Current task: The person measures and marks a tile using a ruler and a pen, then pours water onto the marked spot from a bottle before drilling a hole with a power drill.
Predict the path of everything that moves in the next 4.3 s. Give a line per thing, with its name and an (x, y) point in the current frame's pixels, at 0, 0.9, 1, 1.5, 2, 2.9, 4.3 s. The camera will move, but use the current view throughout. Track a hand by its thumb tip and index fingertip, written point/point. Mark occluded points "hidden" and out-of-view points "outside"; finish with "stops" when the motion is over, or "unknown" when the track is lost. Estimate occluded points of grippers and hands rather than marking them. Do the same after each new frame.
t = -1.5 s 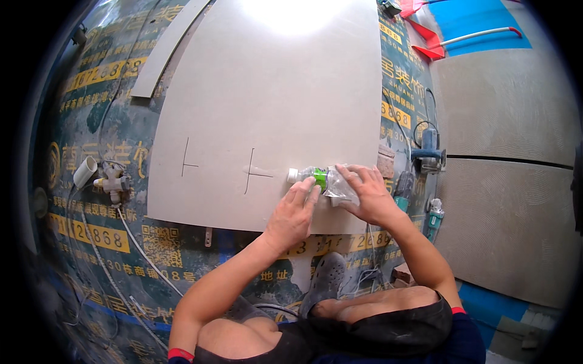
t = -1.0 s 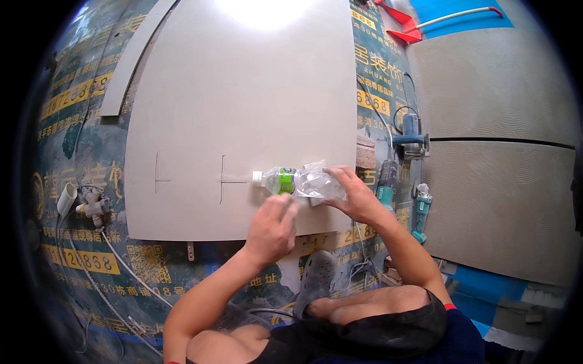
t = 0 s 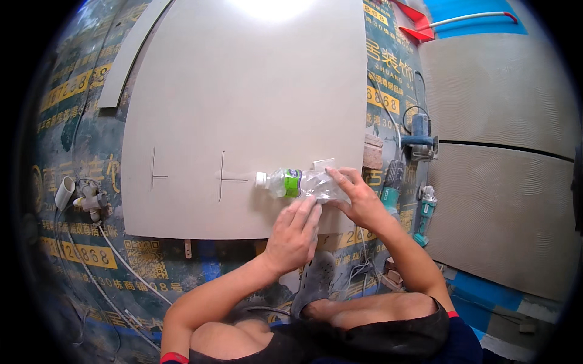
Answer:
left hand: (313, 231)/(316, 203) (299, 224)/(312, 186) (298, 224)/(311, 186) (283, 227)/(301, 193) (239, 243)/(256, 227) (149, 211)/(154, 195) (294, 71)/(265, 46)
right hand: (331, 203)/(328, 170) (330, 207)/(333, 169) (331, 207)/(336, 168) (391, 228)/(392, 221) (414, 226)/(418, 226) (410, 195)/(412, 191) (373, 91)/(380, 77)

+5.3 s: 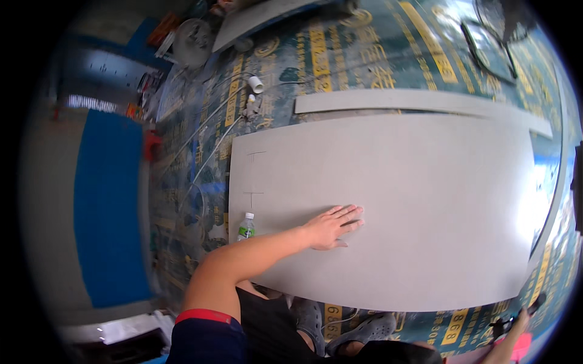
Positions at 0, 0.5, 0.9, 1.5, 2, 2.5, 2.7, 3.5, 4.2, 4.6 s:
teal cordless drill with hole saw bit: (521, 317) hidden (493, 345) (451, 324) (460, 291) (437, 219) (424, 202) (336, 204) (295, 208) (307, 219)
left hand: (346, 239)/(359, 215) (243, 220)/(239, 215) (251, 234)/(255, 233) (245, 235)/(253, 235) (240, 250)/(251, 254) (237, 251)/(251, 254) (237, 252)/(253, 256) (237, 243)/(248, 246) (249, 230)/(254, 231) (264, 236)/(266, 237)

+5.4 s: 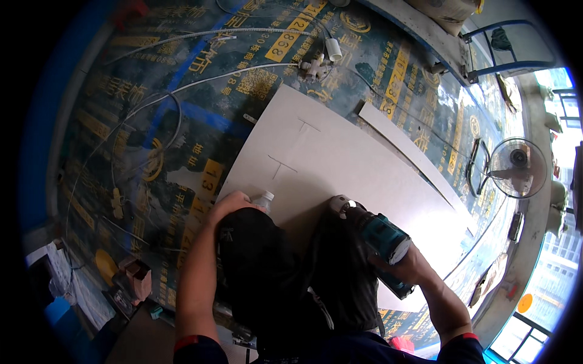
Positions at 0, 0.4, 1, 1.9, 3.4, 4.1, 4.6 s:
clear plastic water bottle with green label: (261, 205) (250, 211) (245, 221) (240, 217) (241, 212) stops
teal cordless drill with hole saw bit: (384, 244) (403, 238) (394, 210) (386, 219) (386, 219) (385, 215) (379, 212)
left hand: (261, 211)/(248, 211) (265, 207)/(252, 210) (262, 213)/(248, 201) (241, 220)/(236, 205) (241, 220)/(233, 200) (249, 221)/(238, 199) (213, 213)/(205, 203)
right hand: (372, 260)/(377, 248) (390, 251)/(395, 241) (393, 220)/(401, 205) (242, 239)/(251, 235) (238, 231)/(241, 227) (390, 230)/(402, 217) (385, 225)/(389, 216)

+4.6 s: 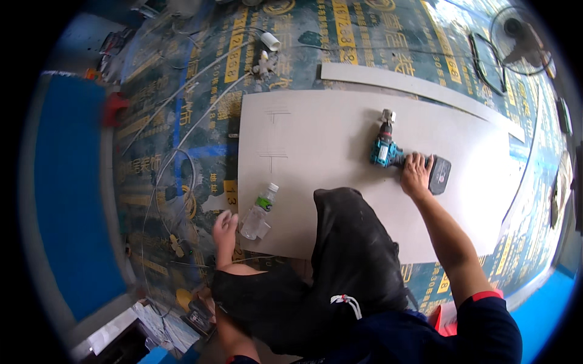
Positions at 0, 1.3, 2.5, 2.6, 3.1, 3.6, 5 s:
teal cordless drill with hole saw bit: (396, 157) (405, 155) (403, 161) (406, 161) (405, 161) (410, 163) (407, 166)
left hand: (238, 219)/(232, 214) (258, 254)/(255, 256) (234, 191)/(230, 202) (234, 190)/(233, 199) (233, 191)/(227, 200) (233, 187)/(229, 197) (266, 200)/(255, 202)
right hand: (409, 168)/(410, 157) (412, 166)/(415, 158) (414, 176)/(416, 164) (416, 173)/(418, 163) (410, 180)/(418, 166) (409, 173)/(418, 158) (407, 172)/(409, 148)

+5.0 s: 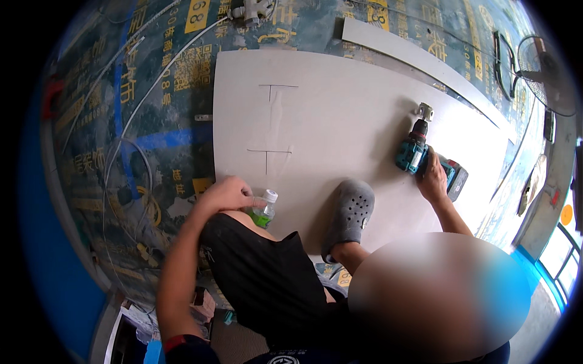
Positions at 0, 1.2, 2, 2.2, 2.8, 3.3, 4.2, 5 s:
teal cordless drill with hole saw bit: (423, 162) (427, 189) (357, 201) (338, 204) (319, 202) (313, 196) (317, 191) (429, 167)
left hand: (262, 205)/(244, 204) (237, 169)/(227, 183) (184, 175)/(170, 196) (183, 178)/(169, 197) (184, 180)/(167, 199) (182, 179)/(167, 200) (184, 180)/(170, 199) (183, 177)/(165, 196)
right hand: (421, 169)/(429, 145) (417, 207)/(418, 187) (355, 229)/(354, 200) (341, 234)/(339, 200) (325, 226)/(325, 188) (312, 229)/(320, 186) (324, 220)/(327, 188) (414, 176)/(408, 155)

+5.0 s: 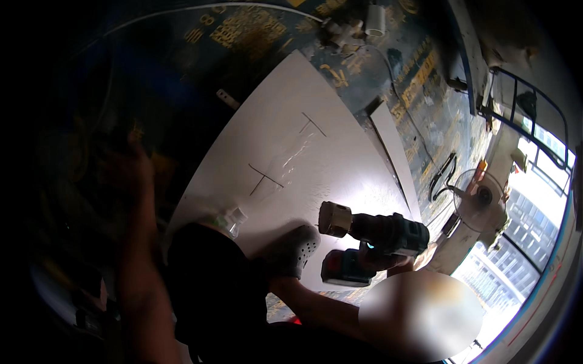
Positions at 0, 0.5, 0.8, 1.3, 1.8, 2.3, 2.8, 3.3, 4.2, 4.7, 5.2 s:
teal cordless drill with hole saw bit: (381, 240) (370, 266) (367, 289) (365, 293) (380, 284) (396, 269) (385, 260) (390, 266) (388, 268) (384, 268) (383, 269)
left hand: (132, 136)/(98, 147) (123, 120)/(105, 123) (347, 228)/(330, 218) (348, 250)/(336, 243) (339, 257)/(346, 251) (358, 279)/(363, 264) (368, 285)/(367, 248) (361, 276)/(356, 250) (353, 257)/(348, 245) (359, 259)/(349, 240) (357, 258)/(345, 250)
right hand: (367, 242)/(368, 226) (356, 278)/(355, 252) (359, 289)/(366, 265) (354, 283)/(359, 263) (355, 283)/(368, 269) (372, 276)/(382, 244) (372, 273)/(378, 247) (367, 275)/(371, 253) (365, 272)/(373, 251) (369, 274)/(368, 260) (366, 275)/(369, 255)

